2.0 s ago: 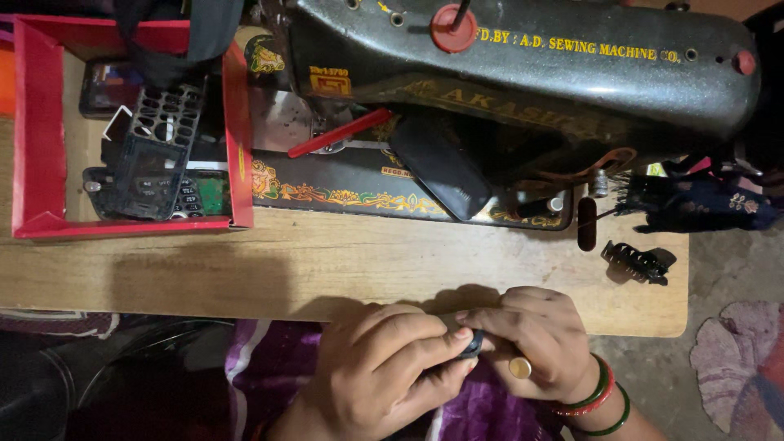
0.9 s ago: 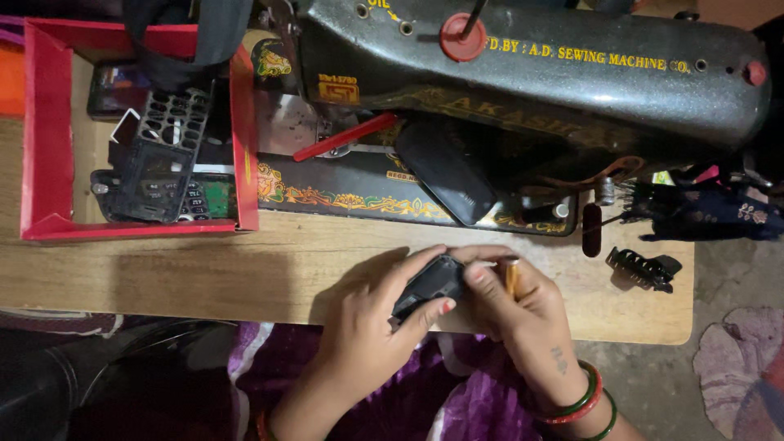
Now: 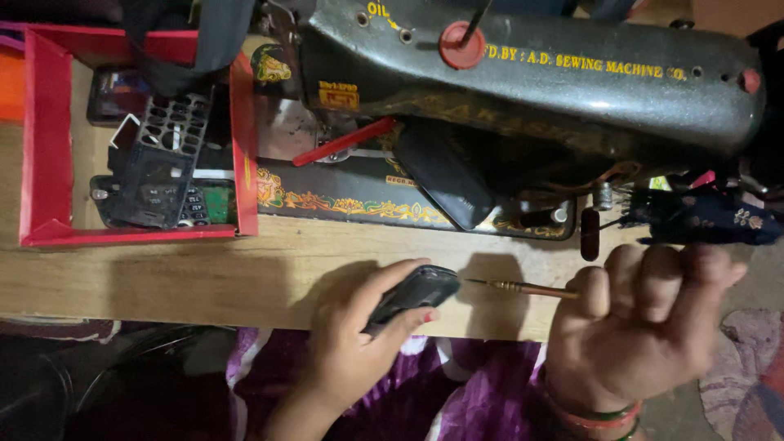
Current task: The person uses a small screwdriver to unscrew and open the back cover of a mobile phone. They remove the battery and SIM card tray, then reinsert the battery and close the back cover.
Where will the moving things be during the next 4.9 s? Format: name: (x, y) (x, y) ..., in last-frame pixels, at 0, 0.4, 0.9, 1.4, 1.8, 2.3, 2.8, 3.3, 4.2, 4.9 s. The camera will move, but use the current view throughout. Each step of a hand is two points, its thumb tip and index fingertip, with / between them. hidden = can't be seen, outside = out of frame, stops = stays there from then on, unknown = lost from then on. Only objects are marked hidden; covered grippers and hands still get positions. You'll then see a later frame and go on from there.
black keypad mobile phone: (410, 298) (377, 260) (386, 284) (399, 303) (391, 307) (384, 318) (381, 335) (375, 341) (373, 327) (373, 304)
small gold screwdriver: (529, 289) (489, 239) (487, 263) (457, 329) (457, 338) (448, 338) (439, 360) (437, 372) (449, 351) (467, 327)
black phone back cover: (446, 176) (430, 184) (413, 187) stops
left hand: (435, 310)/(420, 258) (390, 269)/(386, 225) (417, 308)/(403, 253) (418, 323)/(411, 299) (418, 322)/(415, 309) (411, 327)/(403, 323) (402, 349)/(387, 349) (402, 362)/(386, 355) (413, 336)/(399, 335) (415, 305)/(405, 288)
right hand: (719, 273)/(678, 273) (473, 283)/(485, 264) (485, 273)/(497, 241) (465, 351)/(457, 307) (468, 359)/(458, 311) (468, 361)/(445, 310) (453, 375)/(436, 325) (453, 384)/(435, 338) (463, 366)/(444, 324) (471, 343)/(464, 315)

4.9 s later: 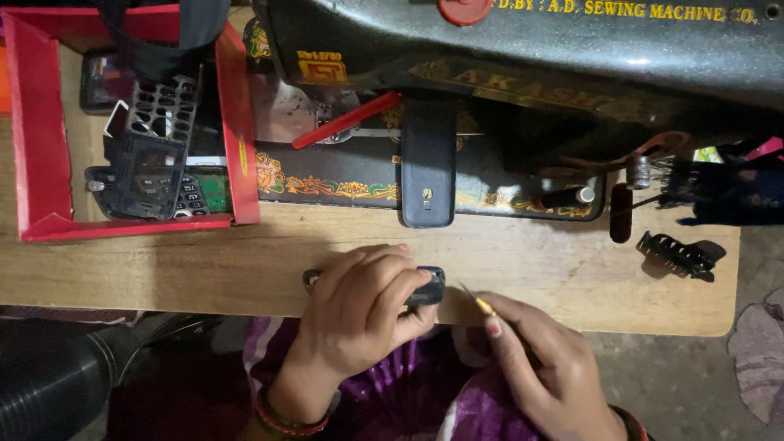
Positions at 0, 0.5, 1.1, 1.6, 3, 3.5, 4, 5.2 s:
black keypad mobile phone: (386, 285) (426, 275) (408, 278) (404, 284) (406, 263) (410, 260) (405, 293) (417, 313)
small gold screwdriver: (488, 310) (485, 281) (503, 271) (494, 272) (475, 285) (493, 292) (512, 326) (516, 364)
left hand: (431, 287)/(419, 270) (448, 307)/(433, 272) (393, 293)/(365, 272) (374, 287)/(355, 258) (383, 273)/(362, 213) (385, 270)/(375, 218) (395, 291)/(384, 252) (414, 320)/(416, 276)
right hand: (492, 326)/(484, 297) (457, 297)/(457, 270) (472, 283)/(468, 258) (468, 279)/(458, 270) (467, 294)/(474, 261) (499, 307)/(502, 285) (535, 344)/(533, 321) (528, 395)/(539, 390)

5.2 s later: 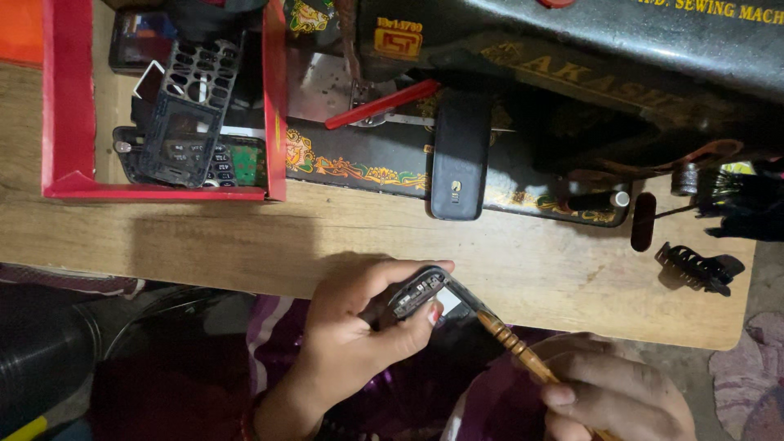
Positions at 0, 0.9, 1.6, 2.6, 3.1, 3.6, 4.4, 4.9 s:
black keypad mobile phone: (439, 306) (457, 338) (446, 311) (433, 288) (456, 261) (447, 281) (438, 246) (436, 241)
small gold screwdriver: (533, 363) (531, 363) (533, 274) (490, 246) (504, 225) (522, 231) (491, 231) (495, 244)
left hand: (434, 313)/(439, 269) (444, 330)/(449, 289) (441, 292)/(442, 251) (418, 255)/(431, 208) (471, 264)/(452, 217) (436, 236)/(451, 221) (421, 250)/(432, 186) (448, 240)/(453, 227)
right hand: (545, 393)/(556, 389) (560, 398)/(568, 399) (520, 268)/(529, 259) (491, 268)/(480, 239) (514, 232)/(504, 204) (499, 236)/(518, 214) (494, 264)/(482, 214) (493, 250)/(481, 237)

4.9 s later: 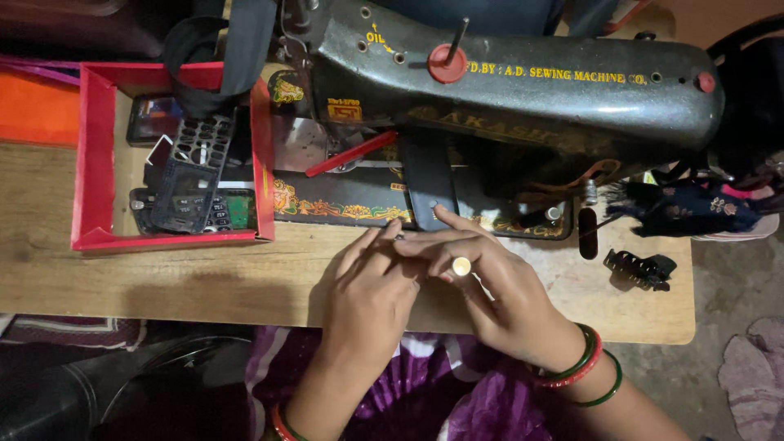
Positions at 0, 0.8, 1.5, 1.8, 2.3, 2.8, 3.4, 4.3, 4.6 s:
black keypad mobile phone: (410, 272) (418, 267) (416, 269) (414, 269) (396, 272) (390, 280) (398, 269) (402, 276) (401, 281)
small gold screwdriver: (451, 268) (460, 252) (446, 257) (448, 260) (442, 267) (455, 259) (461, 269) (433, 283) (460, 272)
left hand: (420, 270)/(424, 259) (415, 271)/(407, 265) (423, 268)/(417, 257) (431, 267)/(426, 254) (433, 272)/(424, 248) (422, 272)/(433, 266) (437, 279)/(441, 236) (432, 288)/(422, 259) (433, 282)/(443, 256)
right hand: (453, 274)/(436, 262) (457, 258)/(453, 233) (450, 270)/(451, 245) (475, 269)/(441, 250) (455, 270)/(437, 251) (471, 263)/(455, 244) (476, 276)/(452, 262) (437, 301)/(439, 272) (464, 281)/(449, 272)

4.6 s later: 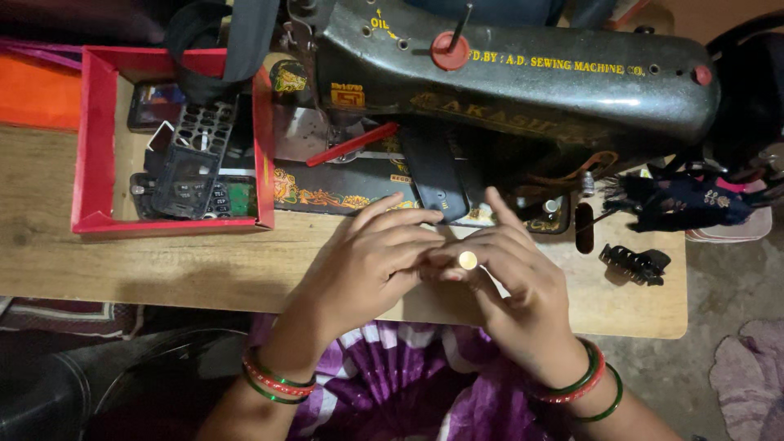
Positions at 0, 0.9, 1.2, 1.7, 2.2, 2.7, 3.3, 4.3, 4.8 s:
black keypad mobile phone: (399, 272) (400, 271) (408, 263) (399, 267) (407, 270) (408, 263) (408, 265) (426, 269) (426, 266)
small gold screwdriver: (458, 262) (471, 263) (465, 271) (461, 260) (473, 257) (459, 259) (458, 261) (492, 254) (499, 252)
left hand: (431, 273)/(442, 247) (427, 272)/(442, 261) (434, 277)/(434, 257) (432, 271)/(444, 258) (432, 257)/(446, 241) (441, 276)/(440, 242) (442, 275)/(444, 244) (456, 264)/(460, 244) (461, 224)/(472, 202)
right hand: (462, 271)/(448, 262) (470, 266)/(470, 250) (451, 287)/(457, 265) (479, 262)/(455, 253) (469, 266)/(467, 248) (456, 285)/(460, 248) (460, 272)/(455, 257) (503, 263)/(489, 243) (496, 261)/(494, 239)

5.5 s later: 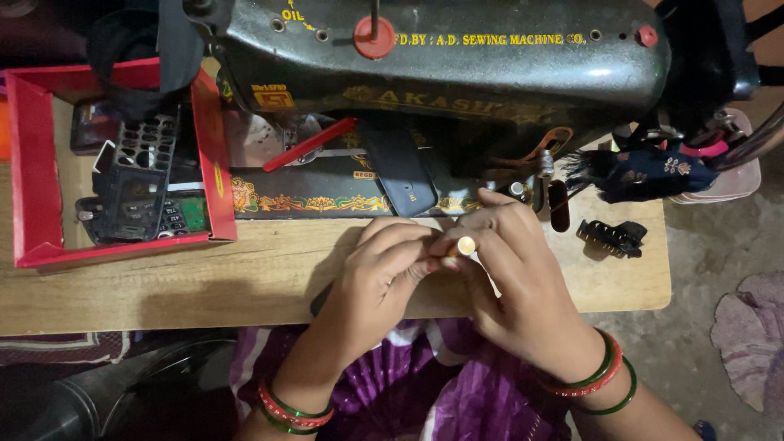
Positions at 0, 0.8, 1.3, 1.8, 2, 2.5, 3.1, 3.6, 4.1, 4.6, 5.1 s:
small gold screwdriver: (456, 249) (434, 257) (442, 250) (432, 247) (440, 251) (497, 226) (545, 233) (572, 238) (572, 264) (551, 275) (498, 287)
left hand: (435, 265)/(430, 251) (409, 266)/(426, 239) (432, 266)/(430, 237) (430, 268)/(426, 246) (423, 270)/(420, 250) (409, 230)/(422, 214) (410, 215)/(409, 206) (392, 163)/(393, 153) (402, 294)/(363, 233) (389, 320)/(376, 260) (390, 323)/(382, 261)
right hand: (460, 261)/(446, 245) (459, 260)/(434, 241) (440, 263)/(438, 233) (439, 261)/(438, 222) (428, 273)/(433, 232) (509, 231)/(527, 205) (557, 234)/(579, 227) (590, 240)/(612, 236) (592, 253)/(587, 235) (605, 274)/(583, 265) (540, 308)/(533, 285)

